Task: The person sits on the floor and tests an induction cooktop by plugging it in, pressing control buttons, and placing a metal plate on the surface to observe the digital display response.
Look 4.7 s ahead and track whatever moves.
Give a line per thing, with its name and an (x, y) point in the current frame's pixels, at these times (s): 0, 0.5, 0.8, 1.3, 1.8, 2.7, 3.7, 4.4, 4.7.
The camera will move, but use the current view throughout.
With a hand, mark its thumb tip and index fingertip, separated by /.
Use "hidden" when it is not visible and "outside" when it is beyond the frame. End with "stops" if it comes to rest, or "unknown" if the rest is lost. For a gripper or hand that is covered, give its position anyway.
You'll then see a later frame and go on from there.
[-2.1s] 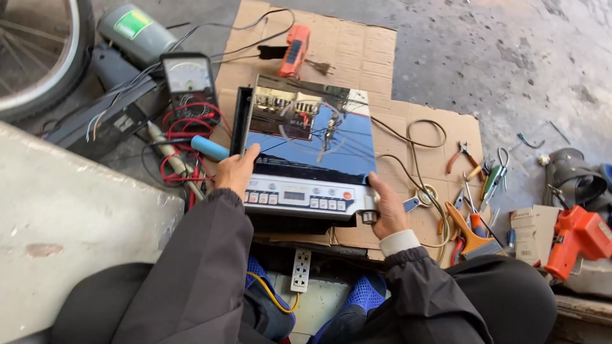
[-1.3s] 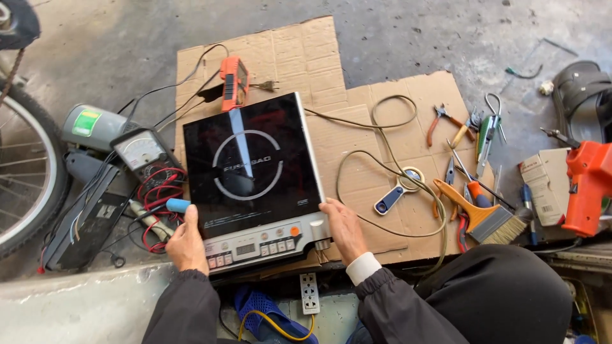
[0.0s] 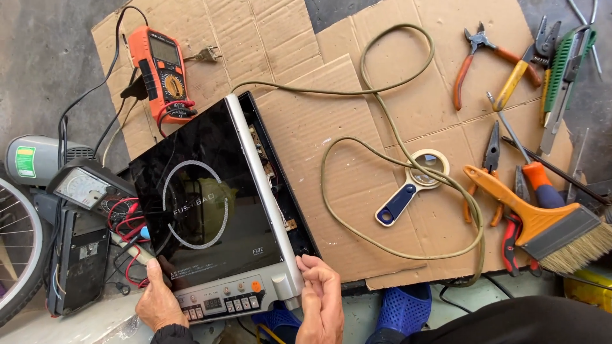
black and silver induction cooktop: (212, 212) (214, 213) (213, 210) (219, 211) (217, 218) (197, 237) (201, 234) (206, 236) (209, 226)
left hand: (149, 260)/(168, 297) (160, 256)/(170, 296) (159, 256)/(174, 288) (160, 261)/(182, 282) (166, 261)/(178, 271) (125, 242)/(145, 233) (129, 222)/(144, 215) (148, 216)/(160, 209) (162, 208)/(164, 203)
right hand: (309, 289)/(300, 281) (295, 311)/(285, 319) (287, 311)/(277, 311) (297, 296)/(286, 303) (297, 291)/(288, 291) (307, 265)/(307, 248) (307, 237)/(317, 229) (294, 241)/(307, 239) (293, 245)/(305, 233)

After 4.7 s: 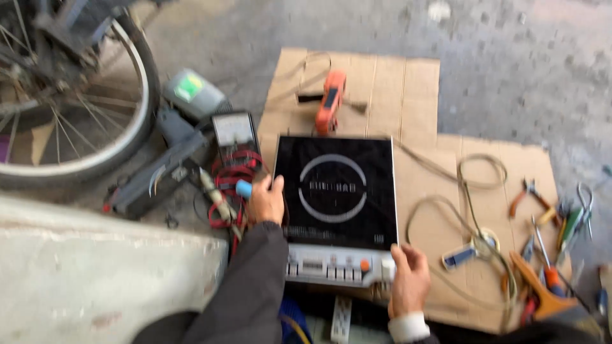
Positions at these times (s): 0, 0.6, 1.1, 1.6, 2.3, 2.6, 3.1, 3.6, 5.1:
black and silver induction cooktop: (334, 205) (336, 212) (332, 211) (333, 209) (358, 210) stops
left hand: (280, 178)/(270, 177) (285, 226)/(273, 233) (276, 222)/(267, 230) (277, 220)/(269, 228) (296, 220)/(294, 225) (295, 220)/(289, 220) (388, 152)/(363, 133) (351, 321)/(342, 328) outside/(351, 330)
right hand: (397, 248)/(402, 246) (395, 263)/(397, 263) (394, 251)/(394, 255) (389, 246)/(393, 253) (420, 253)/(421, 265) (418, 254)/(412, 266) outside (513, 284)/(502, 260) outside

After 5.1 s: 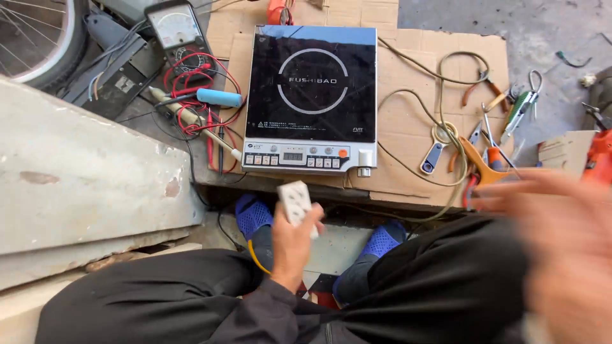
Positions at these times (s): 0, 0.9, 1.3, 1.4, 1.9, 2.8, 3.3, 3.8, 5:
white power strip: (298, 207) (266, 194) (263, 197) (262, 198) (255, 192) (271, 193) (283, 208) (314, 231) (290, 216)
olive power plug with cord: hidden hidden hidden hidden (312, 212) (288, 217) (294, 230) (320, 242) (303, 223)
left hand: (315, 208)/(302, 199) (235, 182)/(267, 173) (234, 188)/(267, 177) (231, 188)/(263, 175) (223, 187)/(260, 169) (244, 190)/(279, 180) (263, 201)/(299, 211) (301, 212)/(291, 218) (81, 143)/(86, 114)
right hand: (447, 200)/(453, 183) (336, 220)/(332, 216) (348, 226)/(341, 223) (342, 230)/(343, 232) (314, 222)/(316, 226) (290, 230)/(297, 229) (291, 238)/(317, 250) (322, 246)/(323, 254) (358, 175)/(371, 176)

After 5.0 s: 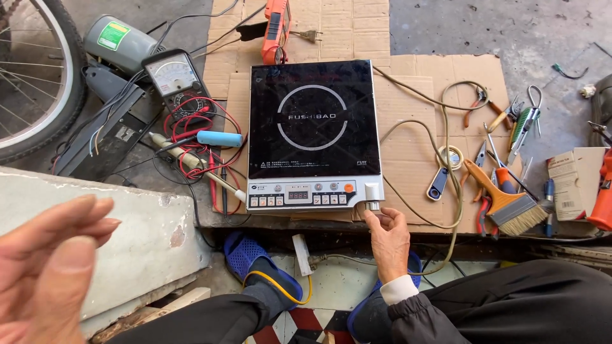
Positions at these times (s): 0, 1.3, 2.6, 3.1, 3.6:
left hand: (83, 242)/(88, 204) (174, 255)/(164, 217) (194, 271)/(179, 220) (199, 273)/(183, 222) (203, 277)/(189, 231)
right hand: (368, 211)/(380, 209) (372, 208)/(372, 206) (330, 236)/(332, 230) (315, 244)/(314, 237) (305, 250)/(304, 243)

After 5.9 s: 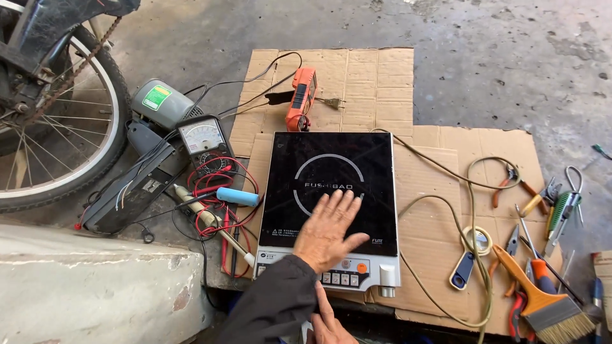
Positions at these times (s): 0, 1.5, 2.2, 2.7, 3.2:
left hand: (366, 237)/(359, 199) (356, 240)/(343, 200) (338, 211)/(332, 176) (434, 207)/(408, 172) (359, 274)/(363, 271)

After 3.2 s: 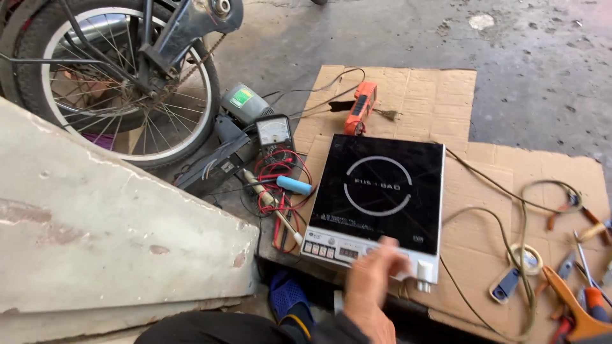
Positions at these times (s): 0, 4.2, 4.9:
left hand: (398, 254)/(402, 252) (294, 175)/(300, 151) unknown

